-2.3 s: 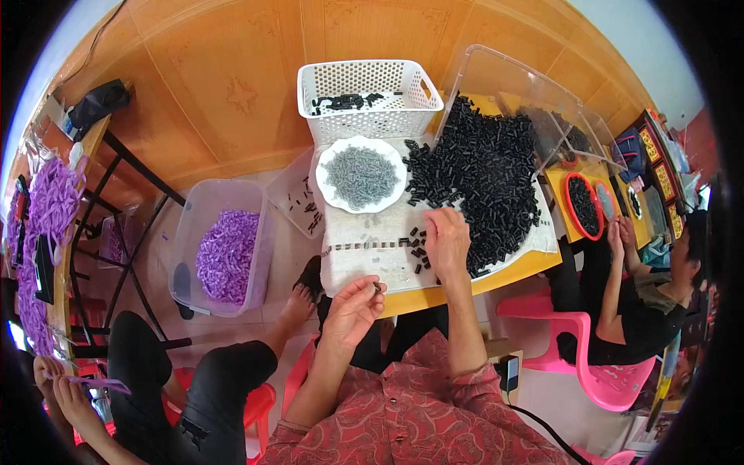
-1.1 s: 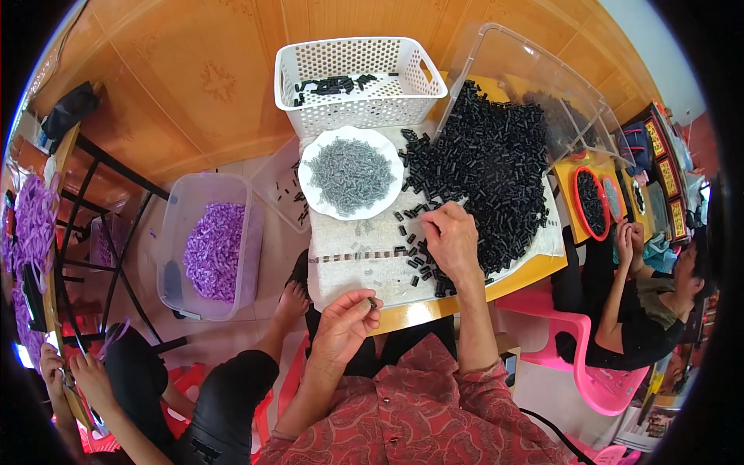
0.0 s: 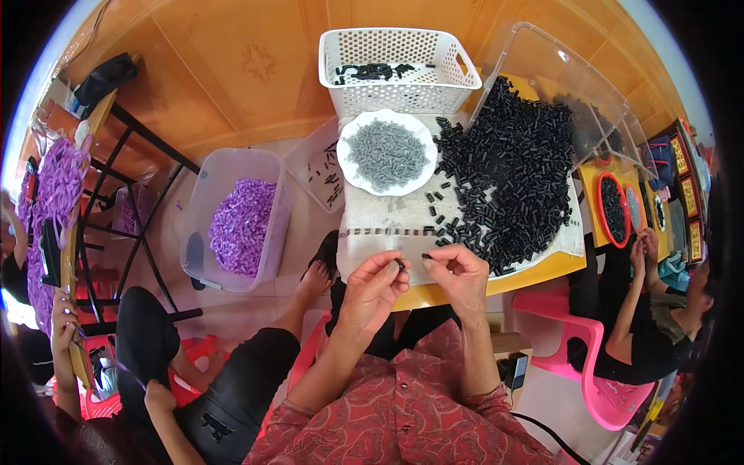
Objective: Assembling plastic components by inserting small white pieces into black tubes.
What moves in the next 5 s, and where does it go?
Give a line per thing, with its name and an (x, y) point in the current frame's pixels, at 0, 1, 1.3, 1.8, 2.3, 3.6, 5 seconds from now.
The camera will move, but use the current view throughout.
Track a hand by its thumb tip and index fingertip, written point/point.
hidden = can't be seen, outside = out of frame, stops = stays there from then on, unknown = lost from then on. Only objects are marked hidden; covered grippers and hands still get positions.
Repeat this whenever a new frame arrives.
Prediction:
black plastic tube: (400, 264) (403, 270) (402, 270) (401, 271) (400, 270) (402, 277) (407, 289)
small black plastic insert: (427, 256) (410, 277) (409, 277) (408, 277) (407, 277) hidden hidden
left hand: (390, 268)/(397, 254) (393, 274)/(398, 258) (396, 275)/(400, 259) (396, 275)/(399, 260) (389, 272)/(396, 258) (397, 279)/(400, 264) (405, 300)/(409, 269)
right hand: (428, 264)/(431, 255) (411, 282)/(418, 278) (411, 280)/(417, 278) (410, 281)/(415, 277) (408, 282)/(411, 278) (410, 283)/(416, 280) (408, 292)/(412, 284)

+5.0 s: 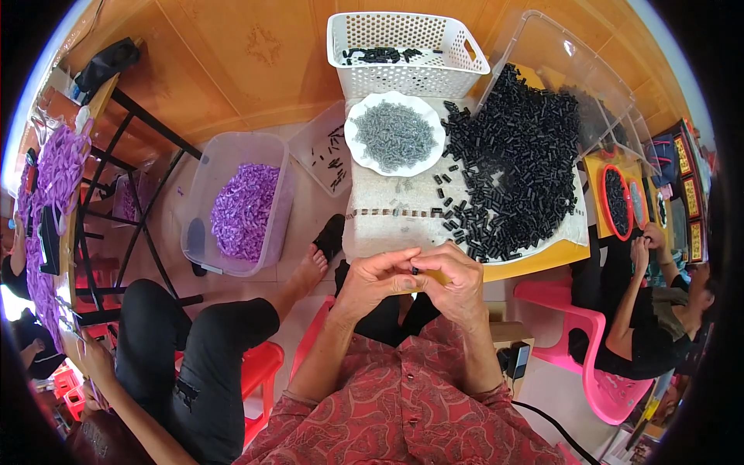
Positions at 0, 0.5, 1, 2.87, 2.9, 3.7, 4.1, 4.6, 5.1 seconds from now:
black plastic tube: (415, 271) (415, 264) (336, 211) hidden hidden hidden hidden hidden hidden
left hand: (412, 282)/(417, 250) (413, 267)/(417, 246) (329, 204)/(332, 196) (389, 225)/(393, 216) (385, 225)/(391, 215) (390, 233)/(390, 210) (380, 227)/(382, 212) (385, 232)/(387, 216) (391, 234)/(395, 218)
right hand: (416, 274)/(420, 265) (414, 273)/(420, 243) (407, 269)/(410, 254) (411, 226)/(412, 219) (413, 222)/(413, 216) (425, 204)/(428, 201) (408, 236)/(413, 234) (404, 237)/(408, 235) (406, 235)/(414, 232)

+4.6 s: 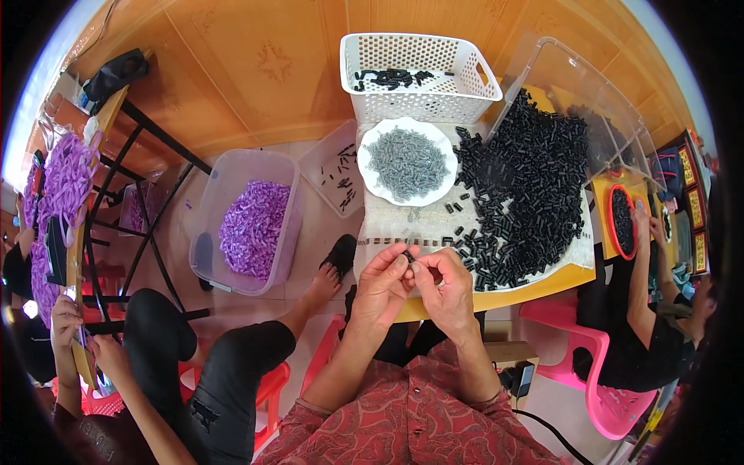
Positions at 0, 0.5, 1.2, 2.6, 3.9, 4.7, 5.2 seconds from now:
black plastic tube: (408, 256) (412, 256) (416, 264) (422, 267) stops
left hand: (397, 261)/(400, 245) (403, 263)/(407, 248) (405, 265)/(410, 256) (413, 269)/(417, 258) (412, 267)/(419, 253) stops
right hand: (416, 267)/(421, 265) (419, 265)/(426, 263) (436, 258)/(440, 257) (476, 217)/(478, 214) (437, 271)/(438, 264) (435, 279)/(435, 271) (433, 279)/(433, 270)

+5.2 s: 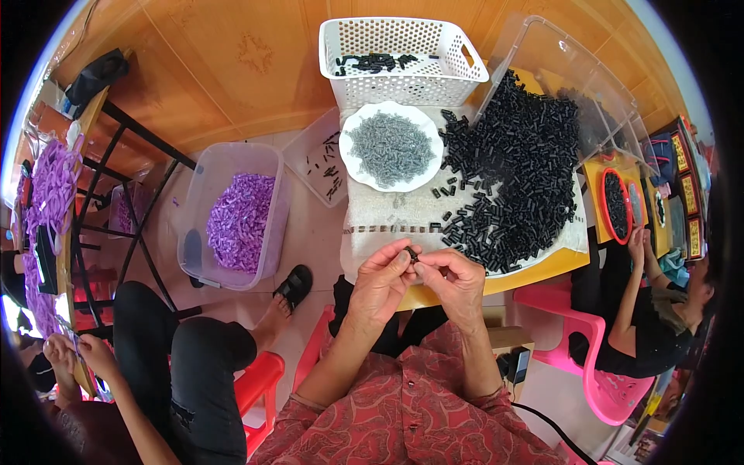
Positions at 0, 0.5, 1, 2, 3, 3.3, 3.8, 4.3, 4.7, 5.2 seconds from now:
left hand: (400, 256)/(406, 240) (400, 256)/(408, 240) (401, 257)/(409, 241) (410, 263)/(415, 241) (392, 237)/(396, 224) (390, 86)/(398, 89) (385, 148)/(387, 143) (434, 217)/(434, 205) (428, 203)/(427, 199) (414, 243)/(415, 236)
right hand: (421, 267)/(420, 258) (419, 270)/(421, 257) (418, 270)/(420, 262) (415, 276)/(421, 251) (417, 268)/(423, 243) (419, 270)/(420, 262) (472, 211)/(473, 206) (470, 189)/(472, 187) (468, 191)/(472, 187) (443, 231)/(445, 223)

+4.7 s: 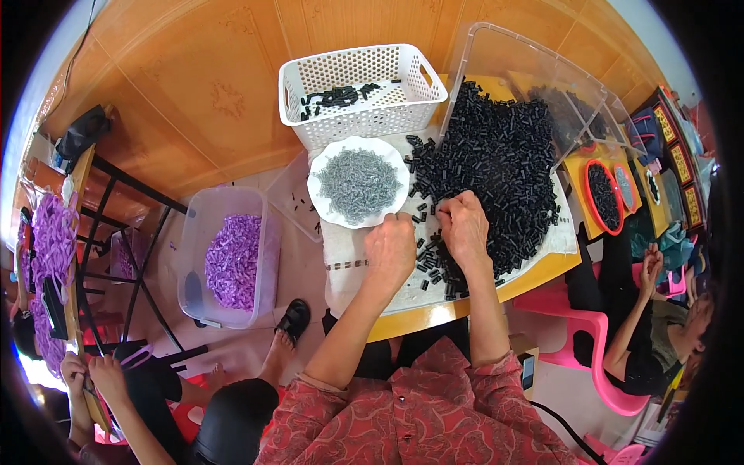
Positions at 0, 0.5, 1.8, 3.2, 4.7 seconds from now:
black plastic tube: hidden (396, 265) (366, 278) (375, 282) (373, 280)
left hand: (403, 231)/(402, 227) (391, 273)/(391, 266) (355, 279)/(363, 267) (366, 287)/(369, 273) (362, 286)/(367, 271)
right hand: (443, 213)/(446, 209) (418, 258)/(419, 250) (391, 258)/(387, 251) (384, 290)/(389, 289) (407, 282)/(412, 277)

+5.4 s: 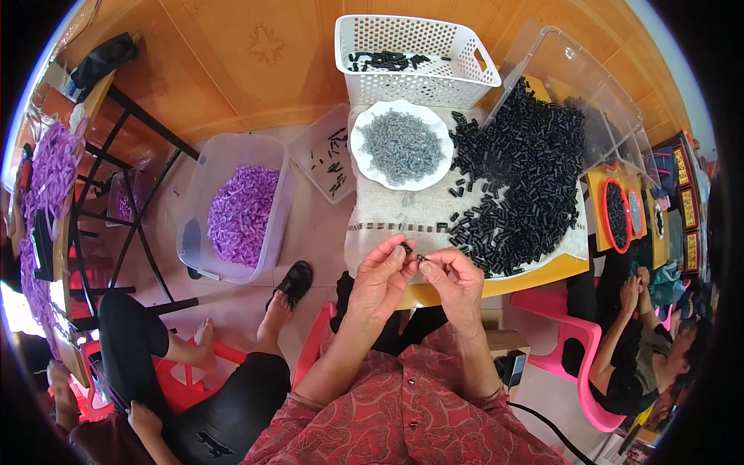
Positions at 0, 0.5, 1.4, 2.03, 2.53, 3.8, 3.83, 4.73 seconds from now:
black plastic tube: (407, 248) (408, 250) (409, 255) (411, 258) (415, 264) hidden hidden hidden
left hand: (395, 252)/(401, 235) (396, 254)/(402, 237) (401, 257)/(405, 242) (403, 258)/(408, 241) (411, 273)/(415, 242) (397, 51)/(398, 61) (394, 42)/(394, 54) (410, 241)/(414, 234)
right hand: (424, 266)/(426, 259) (417, 267)/(422, 260) (416, 265)/(423, 258) (412, 264)/(424, 245) (413, 270)/(421, 254) (429, 267)/(430, 261) (430, 267)/(431, 261) (495, 199)/(493, 179)

